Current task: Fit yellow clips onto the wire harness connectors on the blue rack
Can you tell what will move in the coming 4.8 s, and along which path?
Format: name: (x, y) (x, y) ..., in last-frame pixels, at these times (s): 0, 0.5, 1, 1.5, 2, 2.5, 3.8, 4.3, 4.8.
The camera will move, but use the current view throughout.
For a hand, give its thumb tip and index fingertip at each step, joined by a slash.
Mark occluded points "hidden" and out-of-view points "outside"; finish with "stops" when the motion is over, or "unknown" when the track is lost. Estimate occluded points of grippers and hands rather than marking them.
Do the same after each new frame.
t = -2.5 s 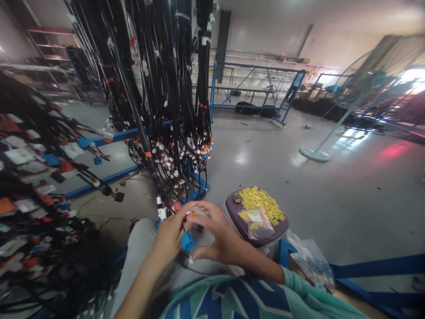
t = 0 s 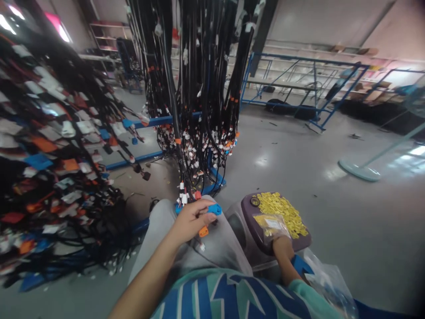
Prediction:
black wire harness with blue and orange connectors: (203, 217) (194, 211) (198, 211) (198, 216) (199, 216) (198, 221) (154, 182) hidden hidden
left hand: (218, 215)/(218, 213) (207, 207)/(211, 200) (212, 210)/(214, 201) (208, 213)/(212, 204) (209, 213)/(212, 204) (211, 224)/(215, 211) (159, 185)/(161, 180) (157, 203)/(160, 195) (153, 214)/(157, 207)
right hand: (278, 236)/(275, 242) (279, 239)/(277, 243) (258, 221)/(258, 220) (211, 210)/(210, 211) (211, 212)/(209, 214) (215, 218)/(215, 210) (220, 237)/(220, 236) (214, 245)/(215, 242) (212, 251)/(211, 246)

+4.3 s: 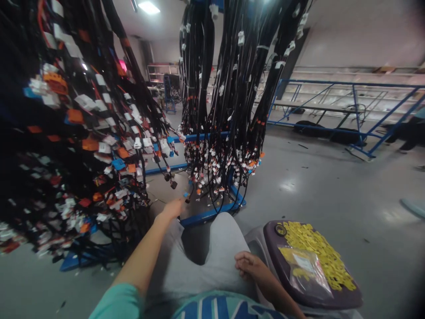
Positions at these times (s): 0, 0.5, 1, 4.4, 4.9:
left hand: (182, 210)/(185, 203) (179, 219)/(182, 213) (184, 189)/(186, 186) unknown
right hand: (236, 263)/(237, 261) (234, 269)/(232, 264) (229, 256)/(229, 255) unknown

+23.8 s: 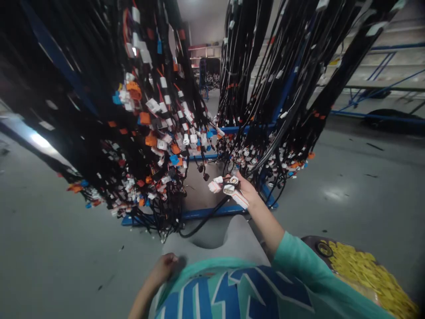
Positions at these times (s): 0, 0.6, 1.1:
black wire harness with white connectors: (227, 188) (229, 221) (224, 202)
left hand: (184, 255)/(175, 265) (217, 238)/(217, 239) (228, 212)/(222, 198)
right hand: (235, 173)/(228, 175) (236, 186)/(230, 192) (205, 225)/(206, 212)

